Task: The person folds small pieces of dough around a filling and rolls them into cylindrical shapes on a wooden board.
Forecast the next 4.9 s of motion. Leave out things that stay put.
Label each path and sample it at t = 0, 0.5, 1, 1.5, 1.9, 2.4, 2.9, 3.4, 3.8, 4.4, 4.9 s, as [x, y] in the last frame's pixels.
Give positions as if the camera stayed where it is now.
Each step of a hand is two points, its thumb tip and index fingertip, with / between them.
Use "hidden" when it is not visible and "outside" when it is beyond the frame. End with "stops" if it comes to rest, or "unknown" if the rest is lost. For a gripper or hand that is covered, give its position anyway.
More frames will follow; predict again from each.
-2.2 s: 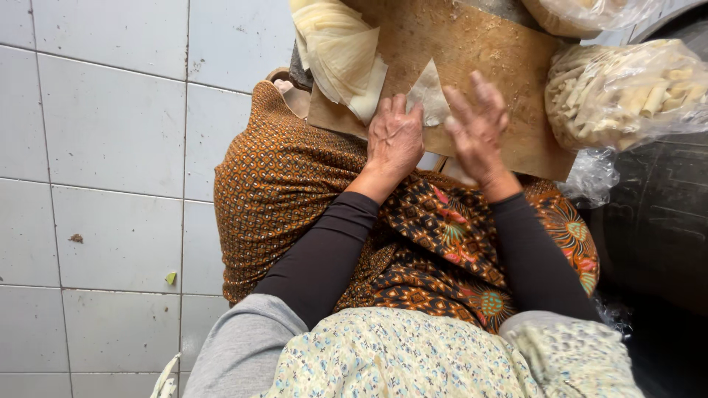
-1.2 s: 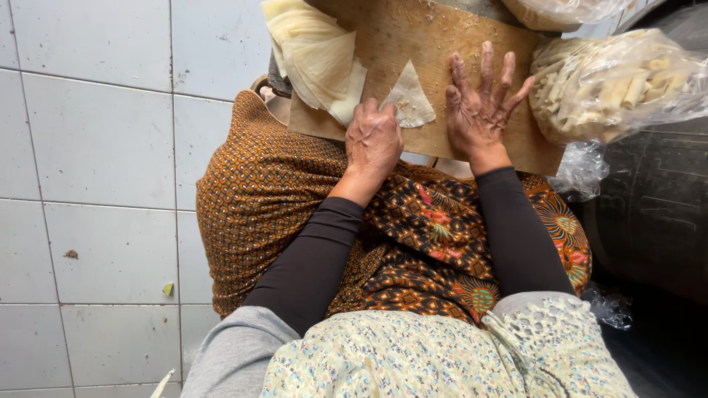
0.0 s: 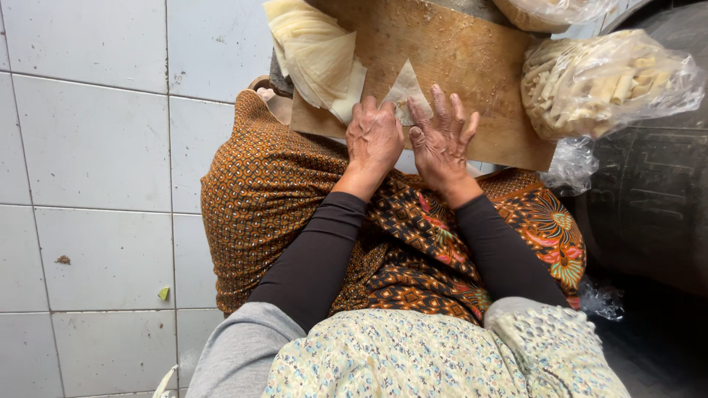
yellow plastic spoon: hidden hidden hidden hidden hidden outside outside outside outside [547, 19] [417, 105]
left hand: [396, 119]/[392, 112] [395, 120]/[390, 109] [396, 121]/[390, 111] [398, 121]/[389, 110] [394, 120]/[389, 110] [401, 119]/[392, 120] [405, 125]/[394, 117] [408, 124]/[396, 117] [408, 124]/[396, 118] [394, 113]/[384, 111] [386, 108]/[376, 109]
right hand: [417, 124]/[418, 99] [461, 122]/[457, 101] [470, 111]/[494, 90] [438, 133]/[437, 111] [396, 149]/[409, 117] [441, 98]/[446, 97] outside outside outside [557, 27]/[552, 13] [437, 109]/[425, 99]

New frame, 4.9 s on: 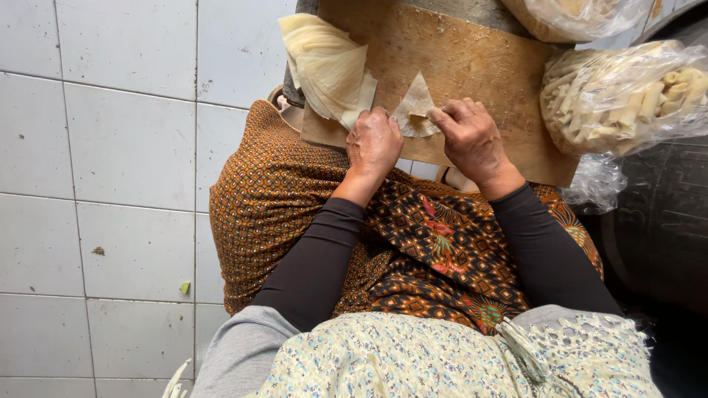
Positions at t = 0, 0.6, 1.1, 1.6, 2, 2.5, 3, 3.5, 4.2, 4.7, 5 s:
yellow plastic spoon: [424, 117] [503, 52] outside stops
left hand: [395, 118]/[385, 118] [394, 117]/[386, 116] [396, 117]/[386, 112] [398, 116]/[387, 111] [397, 116]/[385, 111] [399, 114]/[387, 110] [395, 116]/[387, 111] [391, 117]/[383, 112] [383, 122]/[382, 115] [411, 117]/[407, 112] [412, 114]/[408, 101]
right hand: [444, 121]/[433, 111] outside outside outside outside outside [445, 45]/[410, 46] [426, 101]/[428, 83] [443, 121]/[434, 109] [431, 128]/[436, 124] [434, 124]/[433, 117]

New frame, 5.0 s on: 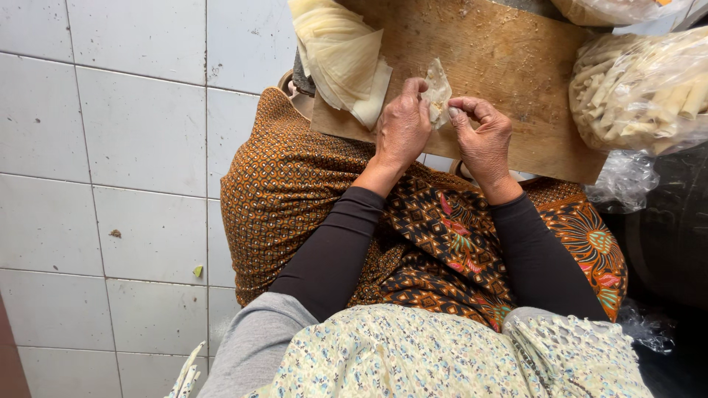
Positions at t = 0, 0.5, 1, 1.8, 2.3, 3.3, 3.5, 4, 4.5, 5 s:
triangular dough wrapper: [437, 95] [439, 87] [438, 89] [438, 81] [443, 78] [442, 77] [445, 74] [445, 72] [441, 57] [472, 86]
left hand: [428, 99]/[424, 86] [424, 107]/[429, 87] [424, 107]/[429, 106] [424, 102]/[425, 99] [424, 109]/[426, 105] [419, 93]/[423, 89] [423, 95]/[426, 88] [426, 101]/[426, 66] [423, 85]/[426, 57] [453, 77]/[459, 66]
right hand: [452, 110]/[451, 103] [445, 126]/[439, 111] [448, 124]/[442, 111] [442, 106]/[446, 101] [442, 111]/[441, 97] [444, 98]/[445, 88] [443, 104]/[445, 84] [438, 104]/[454, 65] [441, 81]/[452, 45] [470, 83]/[467, 72]

